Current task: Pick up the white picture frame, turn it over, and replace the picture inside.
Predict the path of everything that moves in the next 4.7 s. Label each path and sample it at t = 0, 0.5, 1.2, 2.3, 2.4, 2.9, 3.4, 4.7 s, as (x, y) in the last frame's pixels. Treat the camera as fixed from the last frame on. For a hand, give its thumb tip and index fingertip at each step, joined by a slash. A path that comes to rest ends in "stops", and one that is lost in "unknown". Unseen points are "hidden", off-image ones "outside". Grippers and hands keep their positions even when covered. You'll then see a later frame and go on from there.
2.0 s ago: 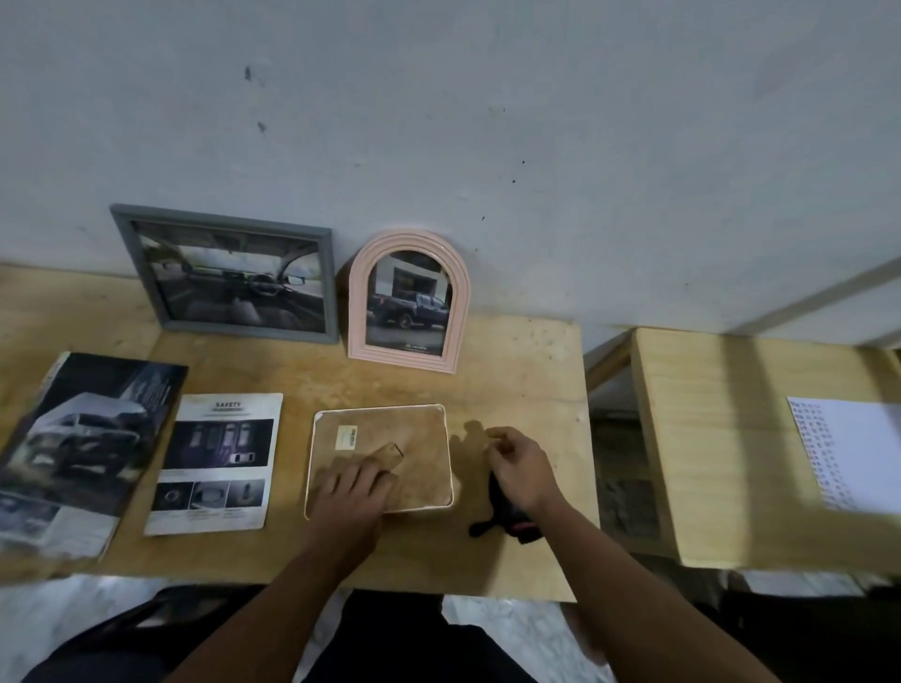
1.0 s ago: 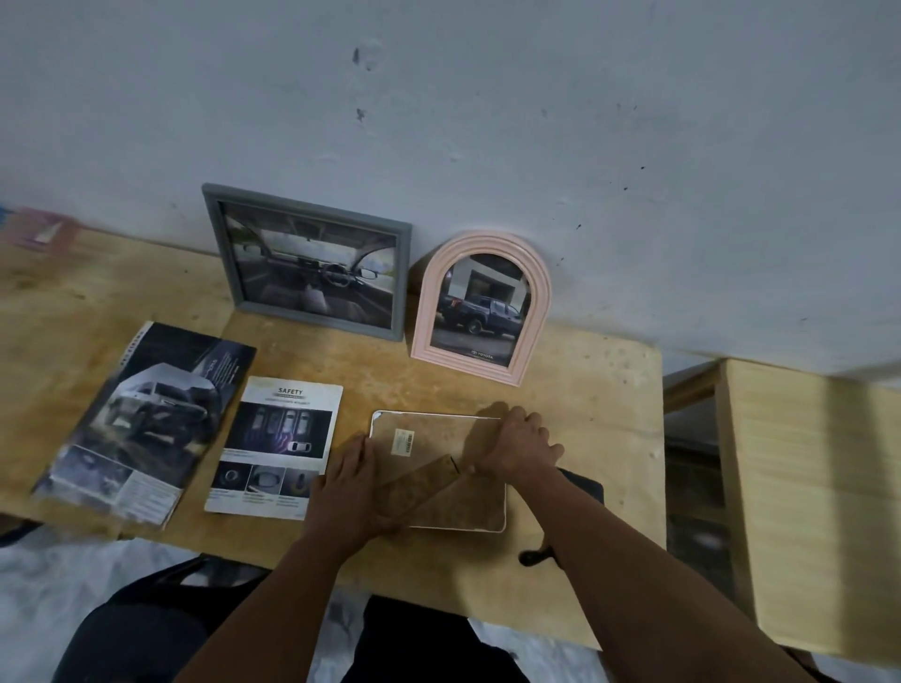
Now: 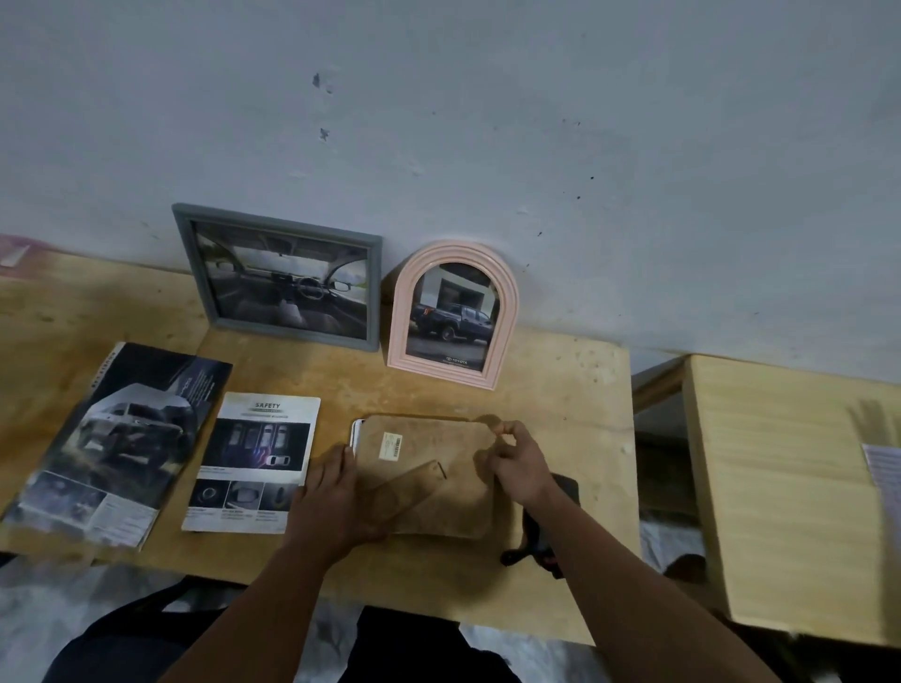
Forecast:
white picture frame: (420, 476) (420, 474) (420, 473) (419, 476) (418, 479) (399, 474) stops
brown frame backing board: (424, 476) (577, 413) (566, 394) stops
dark double cab car picture: hidden (421, 473) (421, 473) (421, 474) (420, 474) (254, 420) (112, 462) (116, 459)
safety leaflet with yellow truck picture: (253, 462) (253, 462) (253, 462) (253, 462) (253, 462) (253, 462) (253, 462) (423, 466)
left hand: (394, 530)/(347, 444) (400, 526)/(349, 440) (397, 528)/(348, 441) (395, 527)/(346, 441) (393, 520)/(345, 440) (194, 478)/(195, 502) (80, 522)/(73, 521) (348, 430)/(338, 422)
right hand: (485, 455)/(491, 435) (637, 382)/(633, 370) (457, 480)/(482, 429) (468, 485)/(467, 439) (471, 479)/(469, 431) (325, 428)/(337, 391) (177, 427)/(170, 417) (455, 452)/(457, 447)

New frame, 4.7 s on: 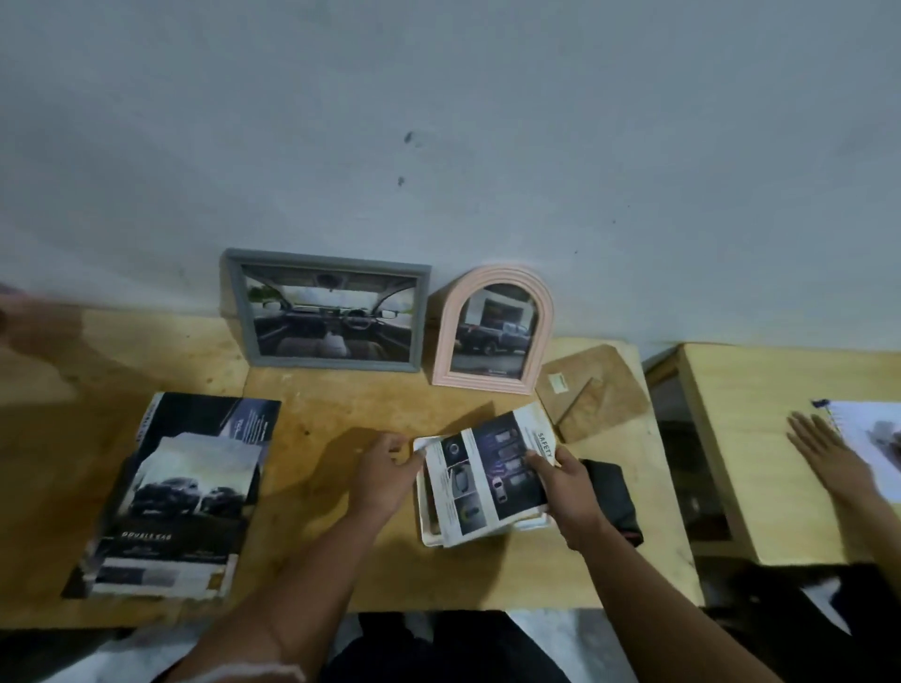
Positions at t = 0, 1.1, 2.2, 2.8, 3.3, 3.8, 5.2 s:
brown frame backing board: (591, 393) (591, 393) (587, 393) (616, 406) (511, 471) (478, 477) (479, 486)
safety leaflet with yellow truck picture: (493, 473) (482, 485) (474, 485) (475, 484) (430, 488) hidden hidden
left hand: (424, 450)/(410, 444) (452, 511)/(423, 471) (445, 509)/(412, 467) (449, 519)/(416, 467) (436, 507)/(414, 469) (430, 503)/(415, 466) (450, 553)/(427, 453)
right hand: (529, 455)/(526, 451) (540, 478)/(544, 471) (590, 387)/(632, 370) (638, 402)/(666, 389) (543, 466)/(566, 431) (505, 470)/(541, 439) (532, 510)/(513, 437)

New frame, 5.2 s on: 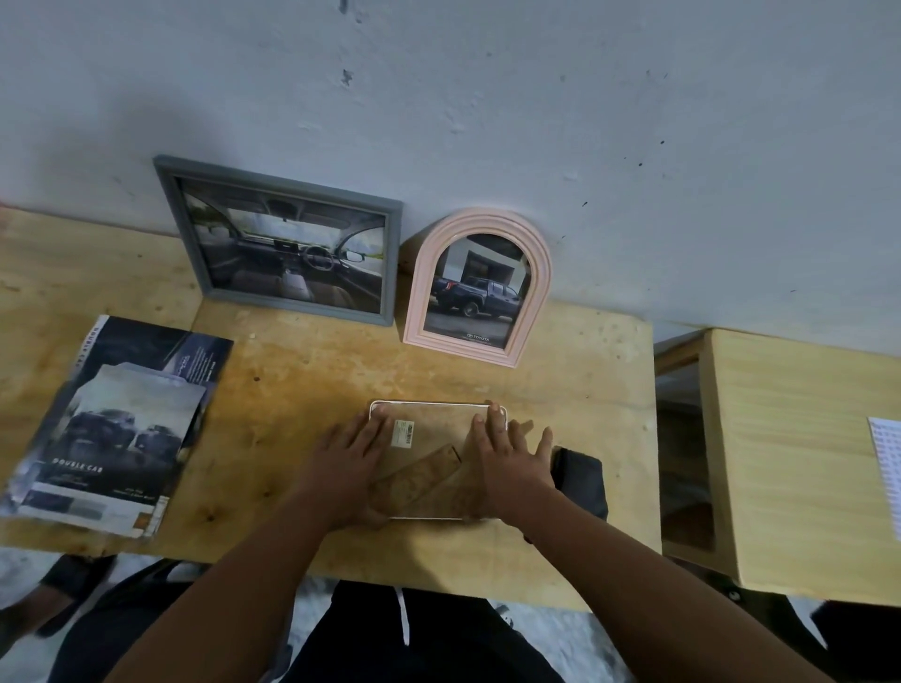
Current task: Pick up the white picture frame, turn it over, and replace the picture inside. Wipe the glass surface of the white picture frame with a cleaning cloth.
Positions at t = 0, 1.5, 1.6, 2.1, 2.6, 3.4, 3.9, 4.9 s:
white picture frame: (438, 460) (436, 467) (439, 466) (473, 437) (459, 461) stops
safety leaflet with yellow truck picture: hidden hidden hidden (470, 432) (456, 458) stops
black cleaning cloth: (579, 486) (579, 486) (579, 486) (577, 503) (580, 488) (517, 444) (439, 427) (440, 429)
left hand: (389, 529)/(383, 418) (404, 532)/(396, 459) (409, 541)/(397, 457) (427, 442)/(431, 458) (421, 506)/(405, 508) (424, 512)/(403, 431) (423, 531)/(406, 436) (425, 534)/(406, 439)
right hand: (490, 496)/(482, 414) (483, 480)/(503, 451) (501, 469)/(507, 456) (581, 449)/(595, 453) (580, 469)/(570, 470) (521, 421)/(500, 430) (441, 443)/(443, 426) (449, 431)/(451, 418)

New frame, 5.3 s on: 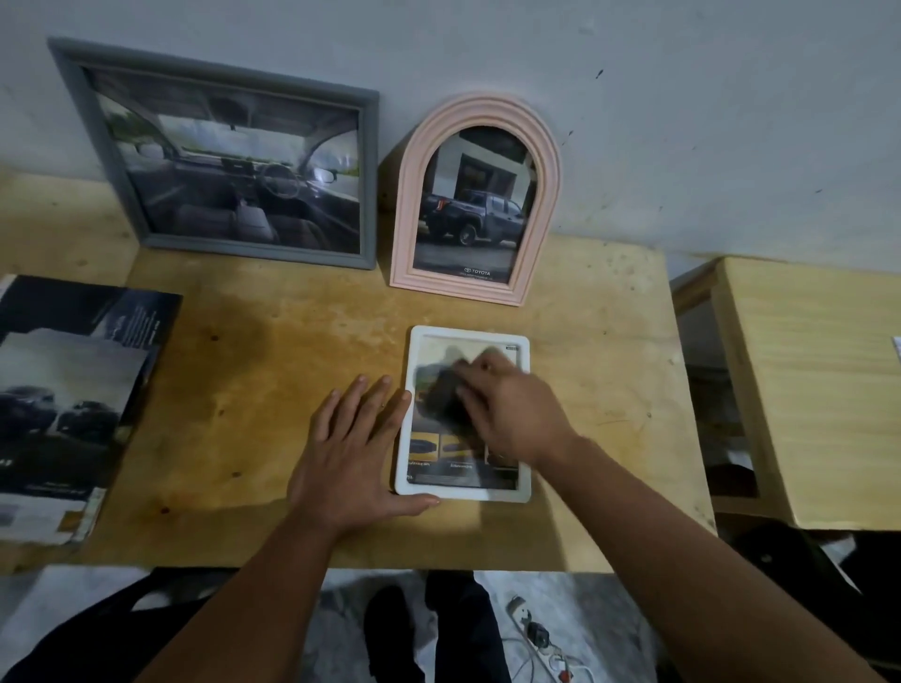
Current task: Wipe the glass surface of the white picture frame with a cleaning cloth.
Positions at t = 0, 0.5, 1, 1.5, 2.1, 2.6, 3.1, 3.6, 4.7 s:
black cleaning cloth: (446, 394) (448, 440) (453, 471) (445, 475) (478, 457) (467, 462) (416, 470) (424, 447) (420, 451)
right hand: (462, 387)/(456, 369) (454, 445)/(438, 420) (473, 492)/(461, 471) (459, 493)/(449, 473) (487, 458)/(470, 444) (486, 473)/(479, 456) (429, 484)/(414, 466) (441, 471)/(428, 445) (438, 471)/(421, 447)

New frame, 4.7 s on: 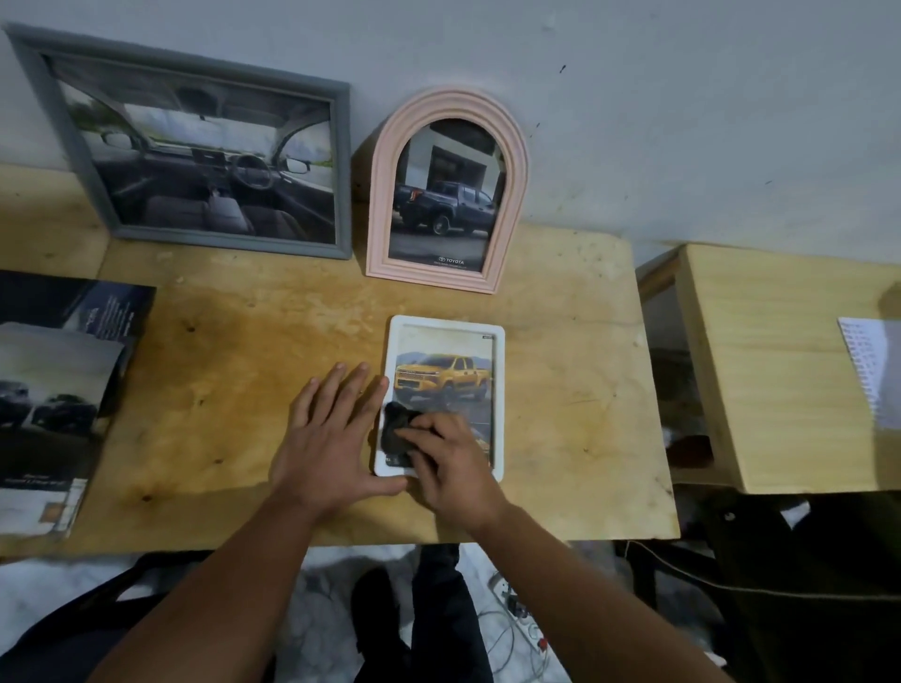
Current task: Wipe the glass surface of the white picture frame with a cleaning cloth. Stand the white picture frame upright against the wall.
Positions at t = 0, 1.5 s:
white picture frame: (441, 399) (541, 323)
safety leaflet with yellow truck picture: (441, 397) (534, 326)
black cleaning cloth: (398, 432) (609, 453)
left hand: (411, 478)/(381, 377) (536, 335)/(476, 323)
right hand: (416, 451)/(400, 429) (588, 323)/(594, 311)

